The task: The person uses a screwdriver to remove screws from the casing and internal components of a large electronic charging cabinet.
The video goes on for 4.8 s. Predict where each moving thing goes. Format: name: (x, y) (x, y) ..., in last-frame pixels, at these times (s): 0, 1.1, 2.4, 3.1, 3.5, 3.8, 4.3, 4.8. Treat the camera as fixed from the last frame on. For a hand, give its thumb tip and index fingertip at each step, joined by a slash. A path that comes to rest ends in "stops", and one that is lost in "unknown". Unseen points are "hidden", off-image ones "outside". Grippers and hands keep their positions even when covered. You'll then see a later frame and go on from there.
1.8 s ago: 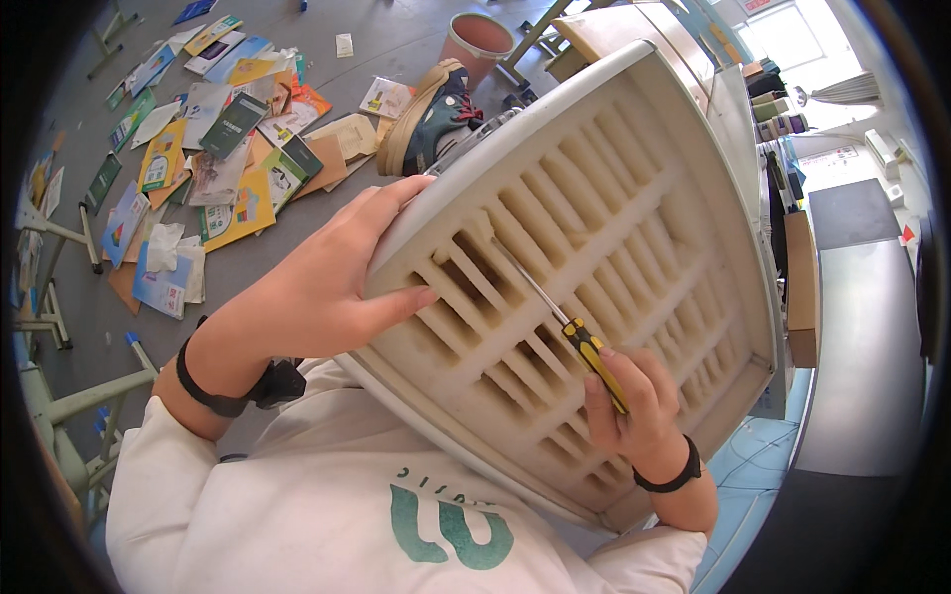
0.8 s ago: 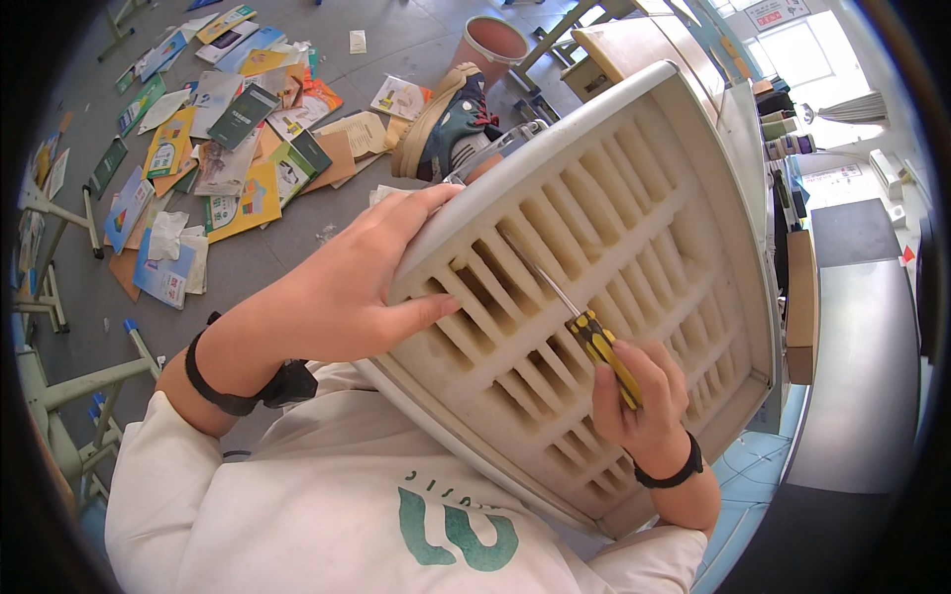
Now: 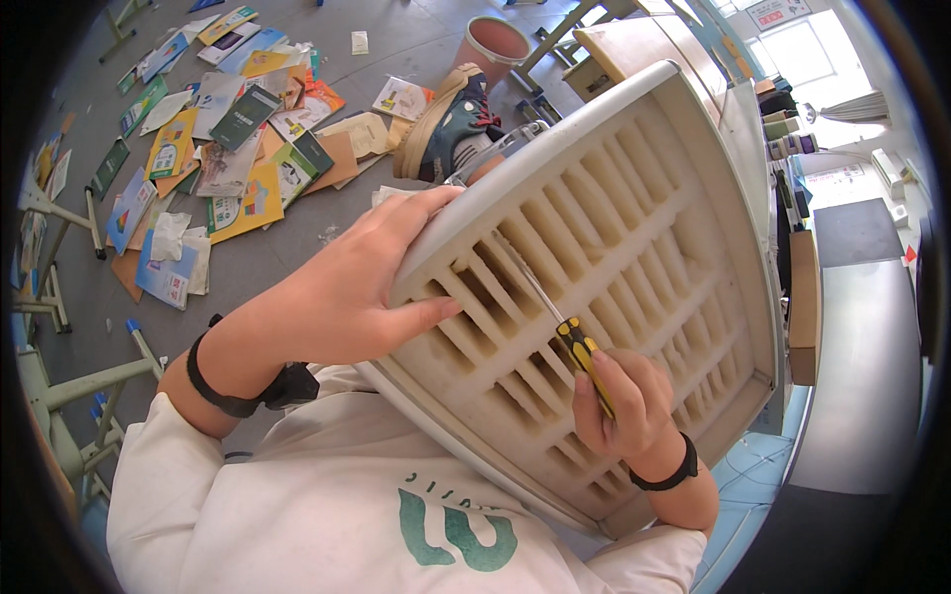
yellow and black screwdriver: (568, 330) (481, 366) (503, 291) (462, 340) (461, 355) (450, 376) (471, 405) (533, 407)
aluminium case with slotted foam insert: (594, 300) (599, 298) (600, 301) (606, 299) (614, 296) (631, 295) (621, 295) (616, 295)
left hand: (450, 309)/(456, 191) (418, 307)/(448, 193) (425, 297)/(451, 194) (428, 300)/(446, 193) (424, 301)/(444, 188) (428, 305)/(495, 203) (427, 275)/(464, 248) (436, 267)/(471, 253)
right hand: (579, 370)/(596, 357) (496, 408)/(502, 411) (521, 327)/(545, 325) (472, 391)/(472, 395) (465, 410)/(467, 422) (438, 408)/(445, 431) (458, 444)/(464, 455) (542, 449)/(542, 454)

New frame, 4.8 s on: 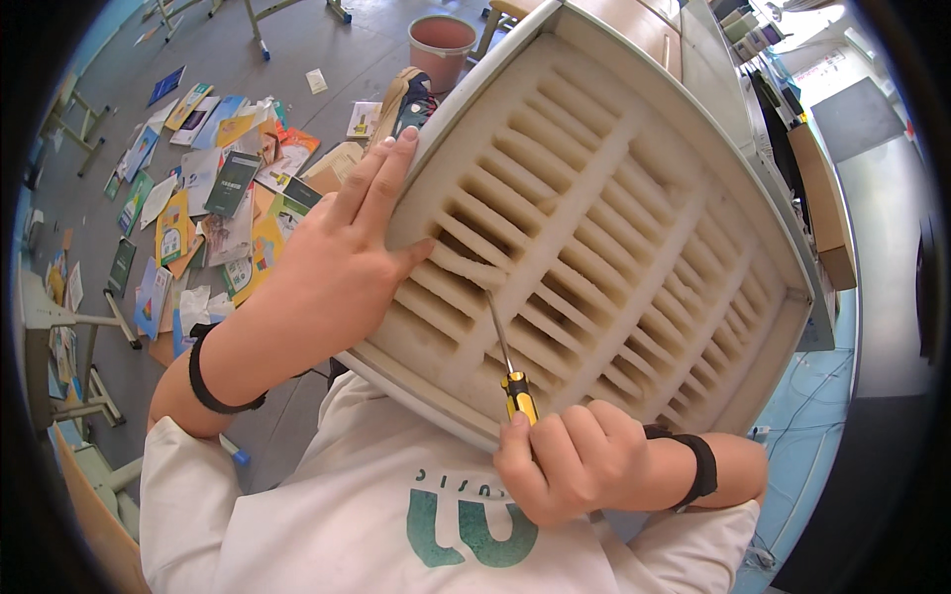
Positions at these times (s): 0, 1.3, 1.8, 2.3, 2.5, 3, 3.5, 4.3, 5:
yellow and black screwdriver: (514, 382) (561, 363) (574, 359) (609, 344) (601, 342) (594, 348) (584, 353) (557, 354) (583, 354)
left hand: (397, 269)/(425, 246) (433, 264)/(428, 260) (445, 260)/(440, 255) (434, 256)/(433, 255) (427, 258)/(424, 255) (433, 260)/(425, 261) (431, 258)/(426, 257) (435, 248)/(429, 248) (422, 251)/(414, 251)
right hand: (533, 424)/(534, 429) (592, 399)/(596, 401) (603, 394)/(612, 390) (638, 380)/(653, 369) (632, 380)/(646, 368) (624, 379)/(637, 368) (615, 382)/(627, 374) (590, 387)/(595, 386) (608, 387)/(621, 378)

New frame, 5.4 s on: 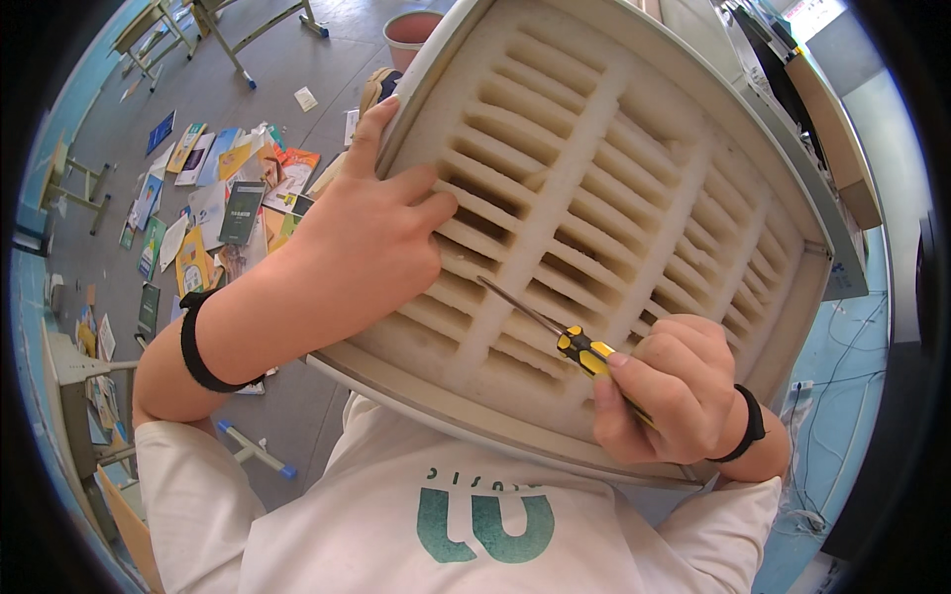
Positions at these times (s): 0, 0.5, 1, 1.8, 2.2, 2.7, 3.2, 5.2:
yellow and black screwdriver: (571, 340) (560, 329) (566, 317) (555, 305) (556, 318) (622, 225) (562, 274) (739, 425)
aluminium case with slotted foam insert: (584, 226) (581, 230) (572, 224) (573, 228) (578, 220) (604, 226) (603, 220) (608, 239)
left hand: (401, 251)/(400, 250) (399, 246)/(420, 240) (364, 229)/(420, 108) (357, 254)/(399, 235) (357, 252)/(403, 238) (413, 249)/(458, 224) (512, 93)/(516, 85) (396, 195)/(401, 89)
right hand: (610, 368)/(620, 365) (598, 355)/(606, 349) (605, 342)/(611, 338) (593, 336)/(598, 330) (598, 326)/(607, 322) (655, 245)/(665, 241) (572, 337)/(579, 343) (744, 447)/(756, 440)

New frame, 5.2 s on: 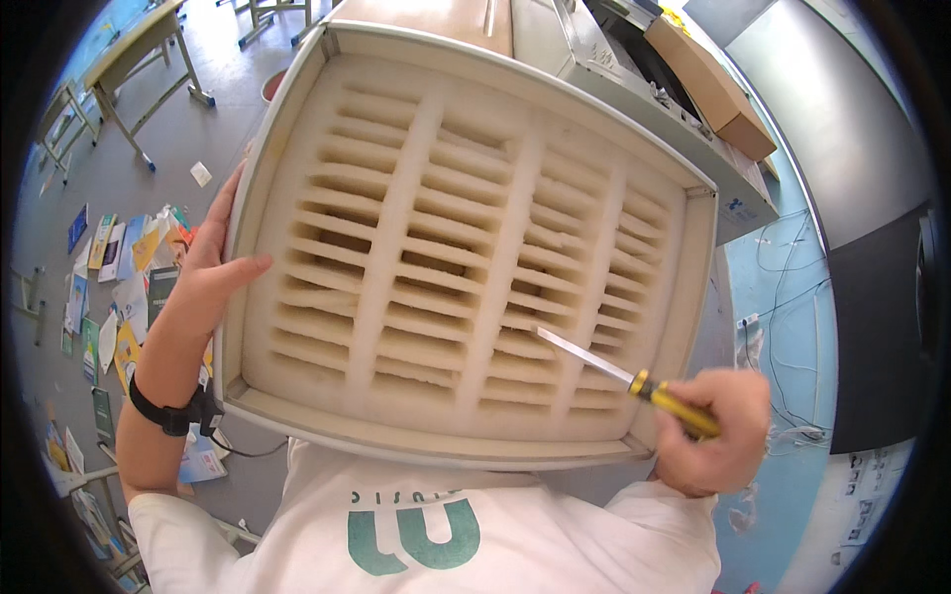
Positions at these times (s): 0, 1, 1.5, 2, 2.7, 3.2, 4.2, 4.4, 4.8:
yellow and black screwdriver: (639, 383) (567, 379) (617, 351) (612, 346) (599, 326) (619, 353) (607, 353) (636, 338) (654, 218)
right hand: (653, 403)/(663, 392) (581, 422)/(581, 415) (633, 372)/(651, 370) (632, 358)/(648, 346) (615, 324)/(621, 317) (641, 351)/(645, 344) (632, 358)/(636, 347) (664, 340)/(664, 330) (674, 221)/(680, 219)

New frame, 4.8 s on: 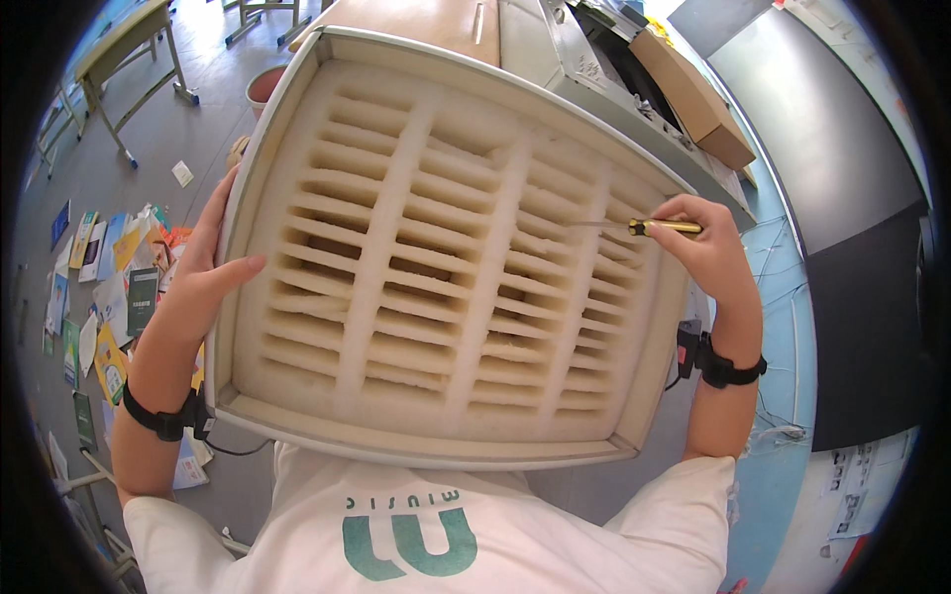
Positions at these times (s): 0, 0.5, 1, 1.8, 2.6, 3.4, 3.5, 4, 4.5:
yellow and black screwdriver: (635, 226) (668, 261) (675, 247) (664, 250) (655, 274) (658, 289) stops
right hand: (654, 229)/(659, 227) (685, 262)/(688, 263) (695, 248)/(696, 251) (684, 257)/(687, 257) (666, 278)/(675, 273) (673, 304)/(673, 293) (676, 306)/(674, 296) (677, 308)/(674, 301) (682, 301)/(678, 294)

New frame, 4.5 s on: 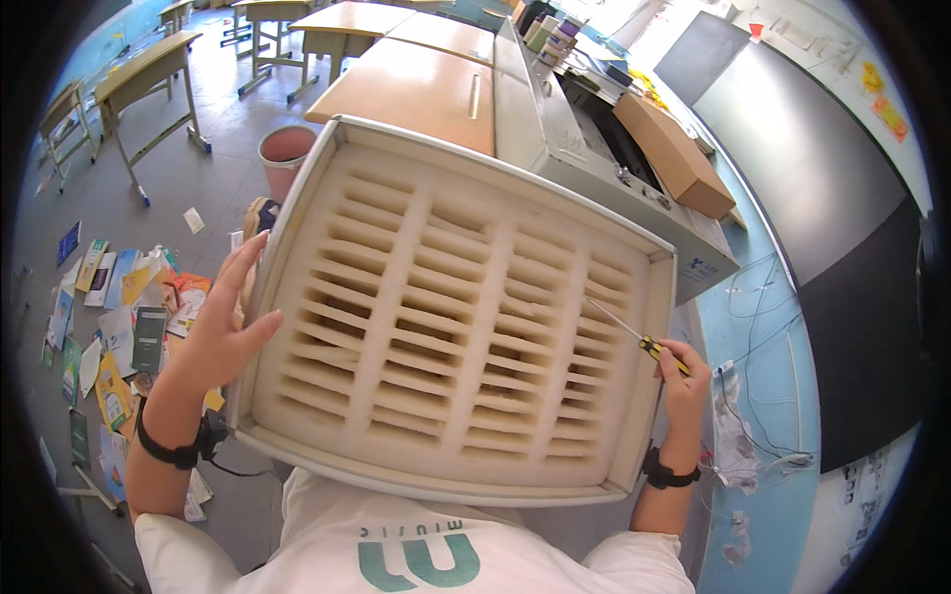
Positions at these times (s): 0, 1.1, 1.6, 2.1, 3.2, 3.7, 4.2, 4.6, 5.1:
yellow and black screwdriver: (645, 343) (519, 200) (516, 205) (531, 211) (541, 230) (536, 230) (518, 234) (516, 224) (505, 240)
left hand: (276, 324)/(266, 238) outside outside outside (340, 558)/(384, 558) (278, 365)/(272, 279) (288, 360)/(259, 261) stops
right hand: (665, 351)/(661, 345) (526, 185)/(534, 184) (513, 185)/(529, 187) (538, 193)/(555, 204) (565, 218)/(562, 228) (561, 220)/(554, 231) (541, 221)/(535, 234) (540, 215)/(534, 228) (520, 243)/(519, 240)

